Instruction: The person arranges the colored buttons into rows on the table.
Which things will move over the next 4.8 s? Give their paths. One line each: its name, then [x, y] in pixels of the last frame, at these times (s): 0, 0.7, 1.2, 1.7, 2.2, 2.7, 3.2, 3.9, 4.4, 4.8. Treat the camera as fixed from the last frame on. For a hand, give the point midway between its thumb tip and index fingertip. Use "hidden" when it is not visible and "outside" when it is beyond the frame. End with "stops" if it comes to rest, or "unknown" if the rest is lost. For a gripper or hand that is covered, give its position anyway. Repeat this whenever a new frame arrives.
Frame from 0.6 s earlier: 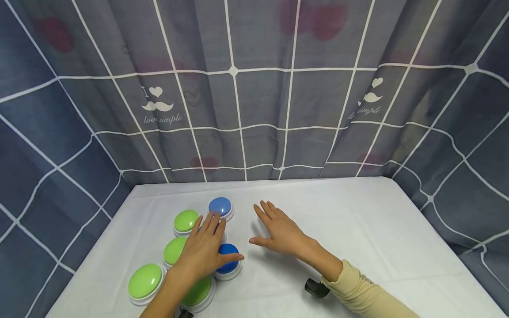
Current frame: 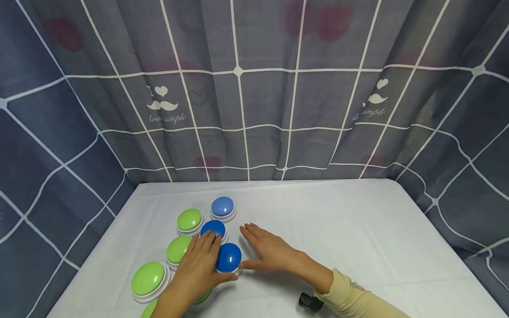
dark blue button: [228, 259] [229, 258] [228, 258] [236, 254] [248, 236] [252, 223] stops
left hand: [226, 258] [219, 268] [220, 267] [228, 263] [238, 246] [244, 232] [242, 231] [242, 232] [231, 221] [214, 211]
right hand: [238, 249] [231, 259] [229, 261] [237, 256] [250, 239] [254, 226] [252, 224] [252, 224] [248, 216] [233, 210]

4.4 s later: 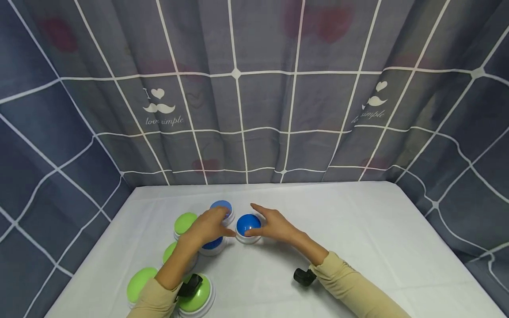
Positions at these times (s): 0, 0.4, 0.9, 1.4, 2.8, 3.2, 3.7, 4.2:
light blue button: [222, 210] [222, 210] [220, 211] [221, 210] [269, 214] [281, 223] stops
left hand: [230, 225] [212, 215] [211, 215] [212, 216] [265, 217] [276, 226] stops
right hand: [246, 220] [232, 214] [226, 215] [222, 214] [274, 215] [287, 224] [284, 226] [283, 227]

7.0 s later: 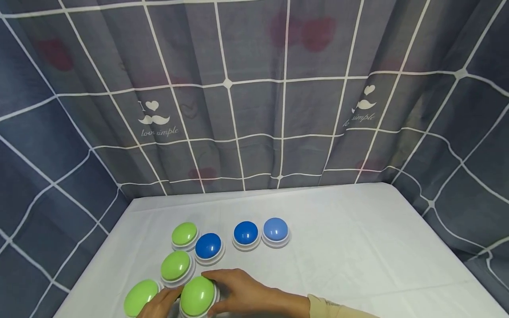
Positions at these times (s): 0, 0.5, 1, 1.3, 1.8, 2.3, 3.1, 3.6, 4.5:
green button: [198, 296] [224, 267] [255, 242] [274, 234] [301, 224] [308, 228] stops
left hand: [188, 308] [216, 276] [246, 249] [266, 239] [293, 228] [302, 232] stops
right hand: [197, 300] [226, 268] [259, 244] [278, 236] [305, 226] [314, 229] [310, 230] stops

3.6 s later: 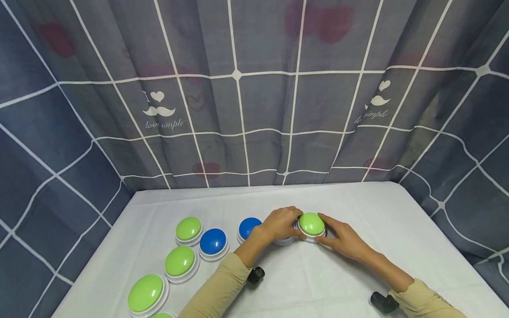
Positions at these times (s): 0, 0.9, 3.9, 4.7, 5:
green button: [162, 315] [162, 315] hidden [192, 289] [229, 264]
right hand: [317, 228] [318, 230] outside [198, 287] [236, 262]

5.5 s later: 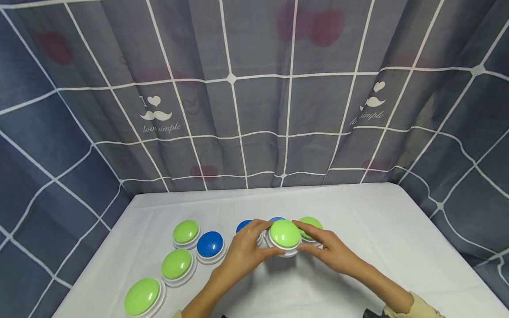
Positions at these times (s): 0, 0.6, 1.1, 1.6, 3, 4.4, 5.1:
green button: [285, 236] [337, 223] [345, 229] [341, 231] stops
left hand: [279, 241] [332, 228] [339, 234] [335, 236] [252, 230] [199, 254] [201, 254]
right hand: [295, 237] [348, 225] [354, 231] [350, 234] [291, 225] [216, 252] [217, 253]

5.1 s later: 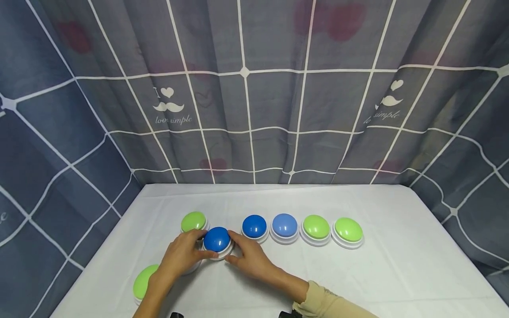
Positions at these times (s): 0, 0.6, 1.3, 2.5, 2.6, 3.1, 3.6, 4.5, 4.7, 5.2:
dark blue button: [217, 241] [237, 242] [257, 256] [256, 258] stops
green button: [148, 283] [148, 283] [148, 283] [148, 283] [148, 283] [148, 283] [150, 283] [154, 292] [155, 293] [160, 291]
left hand: [208, 246] [232, 249] [251, 260] [241, 263] [232, 263] [161, 271] [143, 291] [139, 304] [140, 306] [146, 300]
right hand: [223, 246] [244, 246] [263, 259] [252, 258] [244, 259] [189, 287] [160, 293] [154, 294] [157, 295] [162, 293]

